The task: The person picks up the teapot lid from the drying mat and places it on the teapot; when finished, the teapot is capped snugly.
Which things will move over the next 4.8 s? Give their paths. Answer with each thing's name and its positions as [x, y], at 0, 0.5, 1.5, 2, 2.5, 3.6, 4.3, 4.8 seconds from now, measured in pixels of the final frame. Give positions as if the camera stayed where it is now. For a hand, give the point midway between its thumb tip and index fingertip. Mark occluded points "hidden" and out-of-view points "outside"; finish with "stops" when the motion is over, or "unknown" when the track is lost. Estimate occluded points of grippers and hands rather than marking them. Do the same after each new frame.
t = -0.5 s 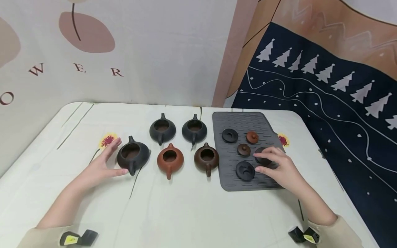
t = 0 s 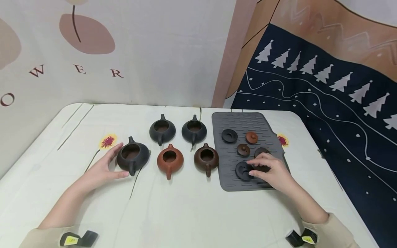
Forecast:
dark gray teapot lid: [244, 171] [245, 171] [245, 169] [245, 165] [235, 158] [194, 156] [165, 151] [147, 148]
right hand: [243, 169] [240, 172] [241, 168] [241, 166] [232, 159] [189, 155] [160, 151] [142, 148]

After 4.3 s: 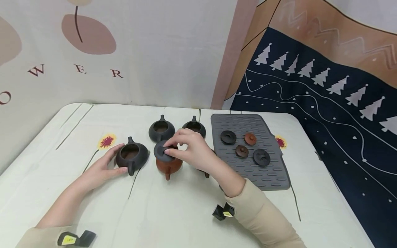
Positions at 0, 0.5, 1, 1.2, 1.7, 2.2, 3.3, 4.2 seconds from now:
dark gray teapot lid: [164, 151] [147, 148] [134, 147] [130, 147] [128, 148] [129, 151] stops
right hand: [159, 151] [142, 147] [128, 146] [124, 146] [121, 146] [121, 149] [124, 146] [149, 145]

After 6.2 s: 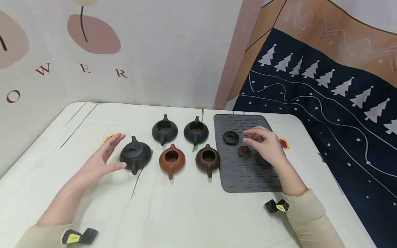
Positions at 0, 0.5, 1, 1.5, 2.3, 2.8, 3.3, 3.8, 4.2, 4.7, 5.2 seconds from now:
red clay teapot lid: [253, 140] [253, 140] [253, 140] [253, 140] [253, 139] [254, 139] [252, 137] [247, 137] [240, 138] [223, 139] [206, 141]
left hand: [117, 149] [127, 150] [146, 158] [153, 159] [163, 162] [163, 163] unknown
right hand: [239, 137] [248, 135] [252, 136] [249, 138] [249, 138] [250, 137] [248, 135] [243, 136] [236, 136] [219, 138] [202, 141]

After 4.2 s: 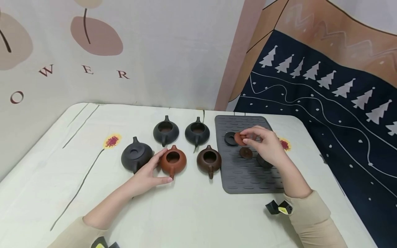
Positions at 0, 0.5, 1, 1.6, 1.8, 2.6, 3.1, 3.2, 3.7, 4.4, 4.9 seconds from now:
red clay teapot lid: [241, 138] [225, 140] [207, 142] [186, 146] [181, 148] [173, 155] stops
right hand: [237, 137] [221, 139] [203, 142] [181, 145] [176, 147] [167, 153] [165, 156] [165, 156] [165, 155] [184, 151] [212, 149]

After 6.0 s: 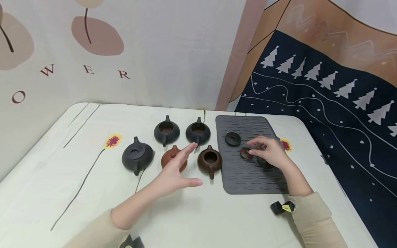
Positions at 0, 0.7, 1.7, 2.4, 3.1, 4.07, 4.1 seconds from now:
brown teapot lid: [246, 154] [247, 153] [247, 153] [241, 151] [223, 152] [211, 156] [211, 156]
left hand: [193, 162] [205, 160] stops
right hand: [243, 148] [241, 151] [241, 151] [235, 150] [217, 152] [204, 155] [204, 155]

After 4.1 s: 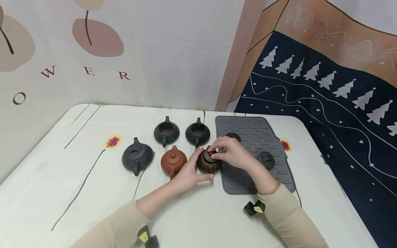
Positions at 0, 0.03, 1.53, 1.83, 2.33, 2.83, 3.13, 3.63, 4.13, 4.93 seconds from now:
black teapot lid: [233, 138] [233, 138] [233, 138] [233, 138] [233, 138] [233, 140] [232, 140] [233, 139] [232, 139] [226, 133]
left hand: [203, 161] [203, 161] [200, 154] [196, 148] [175, 132] [161, 127] [158, 125] [158, 127] [157, 130] [157, 132]
right hand: [204, 155] [203, 155] [221, 142] [226, 139] [229, 137] [228, 138] [228, 138] [228, 138] [227, 137] [222, 131]

